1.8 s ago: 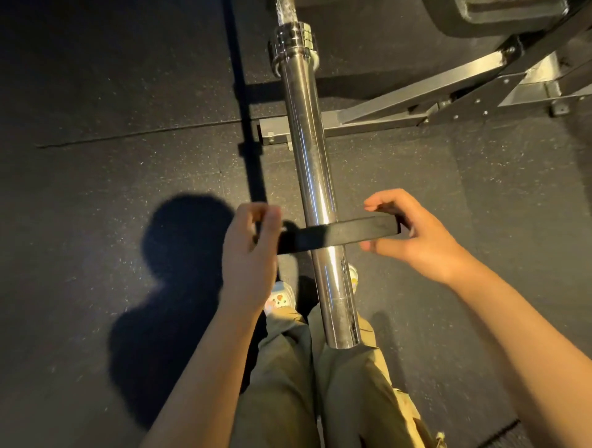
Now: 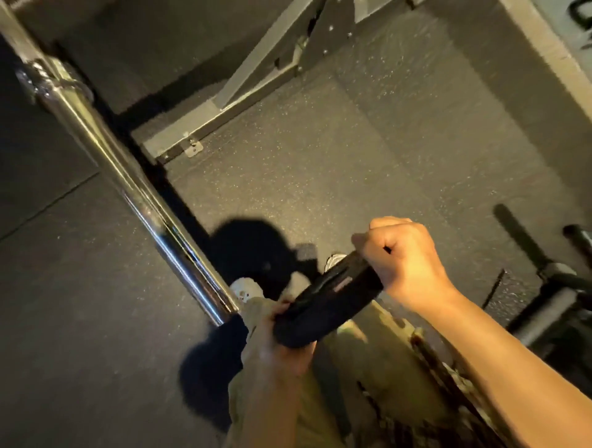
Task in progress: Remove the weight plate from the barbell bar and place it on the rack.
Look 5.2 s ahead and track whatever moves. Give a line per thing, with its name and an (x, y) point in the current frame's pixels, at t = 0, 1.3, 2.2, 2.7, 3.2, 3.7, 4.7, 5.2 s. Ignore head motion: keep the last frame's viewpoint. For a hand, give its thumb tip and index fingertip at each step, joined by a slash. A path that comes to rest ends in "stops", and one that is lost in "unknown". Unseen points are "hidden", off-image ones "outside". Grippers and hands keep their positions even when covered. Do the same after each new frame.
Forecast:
small black weight plate: (330, 297) outside outside outside outside outside outside outside
left hand: (294, 300)/(297, 297) outside outside unknown

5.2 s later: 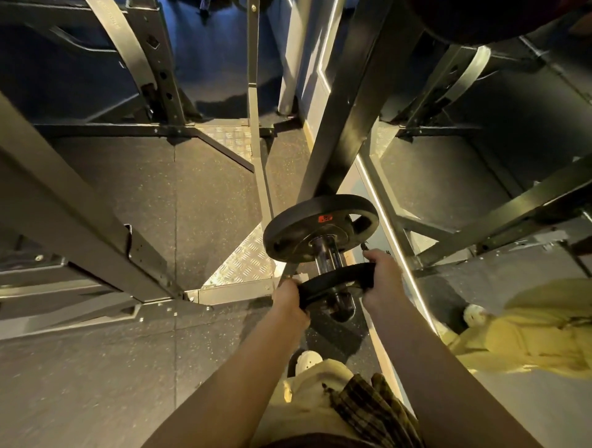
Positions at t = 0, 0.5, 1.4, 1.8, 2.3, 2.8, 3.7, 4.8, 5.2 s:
small black weight plate: (336, 285) (344, 266) (330, 263) (322, 260) (331, 255) (321, 254) (327, 241) (327, 233) (331, 233)
left hand: (300, 283)/(305, 285) (329, 262)/(322, 249) (319, 267)/(290, 249) (318, 267)/(282, 203) (318, 274)/(307, 197) (307, 270)/(305, 199) (304, 261)/(301, 200) (305, 241)/(300, 196) (306, 241)/(302, 194)
right hand: (359, 255)/(369, 258) (355, 257)/(357, 258) (365, 241)/(369, 244) (354, 243)/(384, 253) (358, 236)/(358, 238) (346, 233)/(375, 251) (361, 226)/(368, 242) (366, 223)/(349, 230) (360, 219)/(347, 230)

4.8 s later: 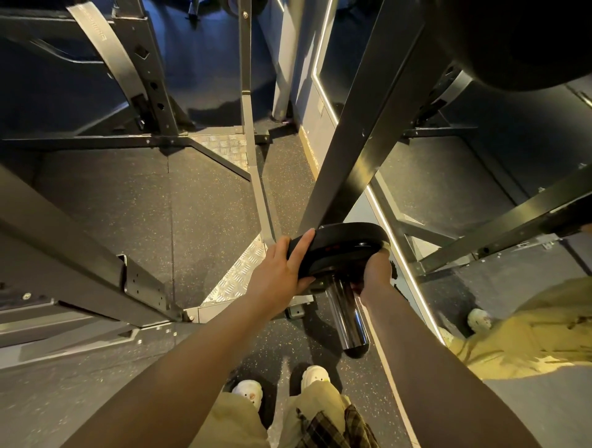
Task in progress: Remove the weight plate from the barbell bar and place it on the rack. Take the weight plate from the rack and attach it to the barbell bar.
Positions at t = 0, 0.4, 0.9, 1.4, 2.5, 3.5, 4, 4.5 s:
small black weight plate: (337, 263) (341, 263) (333, 269) (341, 279) hidden hidden hidden hidden
left hand: (314, 273)/(307, 226) (315, 273)/(309, 224) (304, 280)/(309, 226) (205, 432)/(202, 416) unknown
right hand: (377, 249)/(358, 256) (371, 246)/(356, 256) (356, 246)/(362, 258) (286, 348)/(288, 332) unknown

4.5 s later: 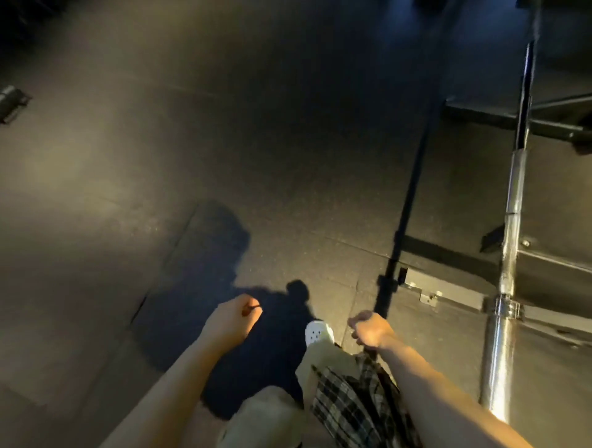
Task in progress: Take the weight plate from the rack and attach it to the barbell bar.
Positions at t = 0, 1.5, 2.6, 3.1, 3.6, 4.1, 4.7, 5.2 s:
left hand: (258, 310)/(256, 314) outside outside outside outside outside outside outside
right hand: (350, 323)/(351, 327) outside outside outside outside outside outside outside

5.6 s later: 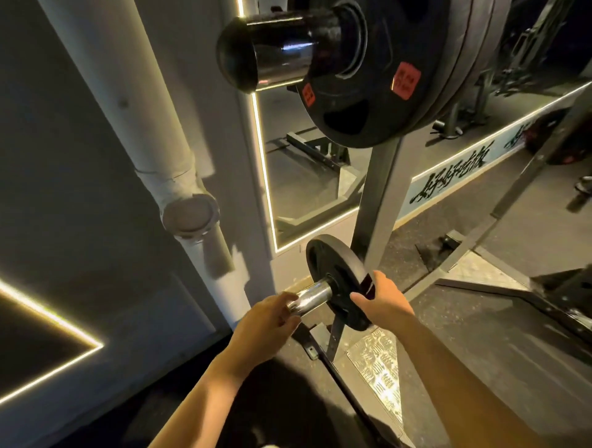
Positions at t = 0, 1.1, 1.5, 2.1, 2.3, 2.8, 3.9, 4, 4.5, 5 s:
left hand: (303, 316)/(303, 294) (336, 258)/(338, 237) (323, 265)/(325, 241) (342, 268)/(342, 240) (348, 277)/(357, 250) (333, 268)/(332, 240) (328, 271)/(329, 240) (329, 270)/(329, 240) (345, 280)/(353, 250) (338, 260)/(330, 240)
right hand: (350, 295)/(364, 282) (355, 285)/(368, 277) (346, 270)/(354, 257) (351, 288)/(362, 286) (353, 307)/(365, 300) (347, 282)/(362, 273) (342, 282)/(355, 274) (344, 280)/(356, 274) (348, 324)/(354, 311) (342, 287)/(359, 279)

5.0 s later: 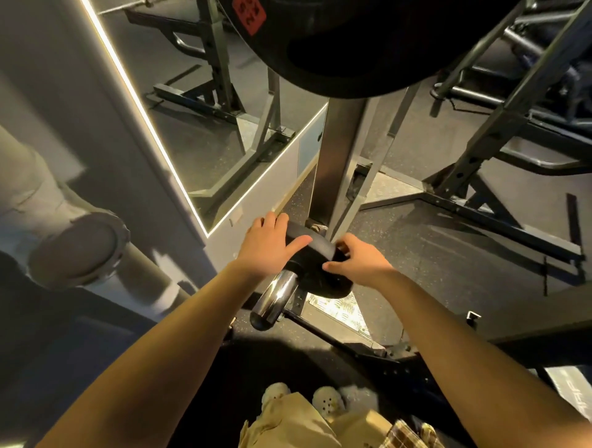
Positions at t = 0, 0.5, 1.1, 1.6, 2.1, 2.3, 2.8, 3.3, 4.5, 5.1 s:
black weight plate with grey rim: (310, 260) (303, 258) (298, 262) (299, 264) (303, 264) (302, 265) (301, 268) (290, 264) (289, 274) (293, 277)
left hand: (307, 237)/(286, 215) (305, 219)/(299, 204) (346, 265)/(325, 259) (343, 264)/(324, 258) (324, 249)/(314, 239) (285, 228)/(286, 230) (296, 234)/(298, 226) (266, 224)/(268, 226) (268, 228)/(265, 222) (266, 237)/(274, 232)
right hand: (322, 264)/(332, 248) (327, 274)/(338, 265) (341, 303)/(350, 289) (344, 307)/(347, 280) (351, 308)/(358, 279) (339, 303)/(345, 280) (316, 267)/(329, 258) (317, 288)/(325, 254) (308, 273)/(312, 251) (317, 298)/(329, 280)

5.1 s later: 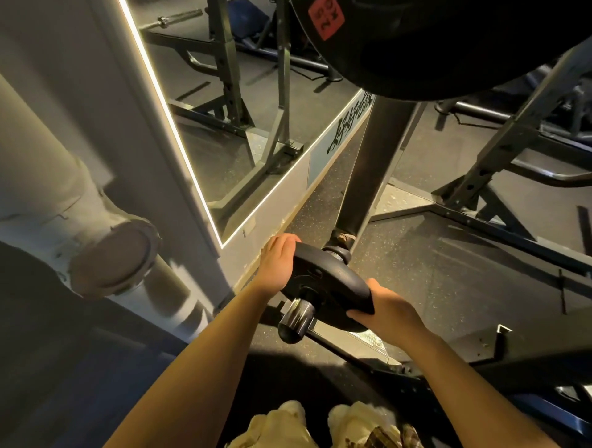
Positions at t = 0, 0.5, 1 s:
black weight plate with grey rim: (322, 287) (317, 290) (305, 294)
left hand: (294, 247)/(301, 242) (269, 266)/(273, 278) (259, 288)/(263, 293)
right hand: (348, 309)/(359, 291) (322, 280)/(340, 272) (277, 262)/(296, 250)

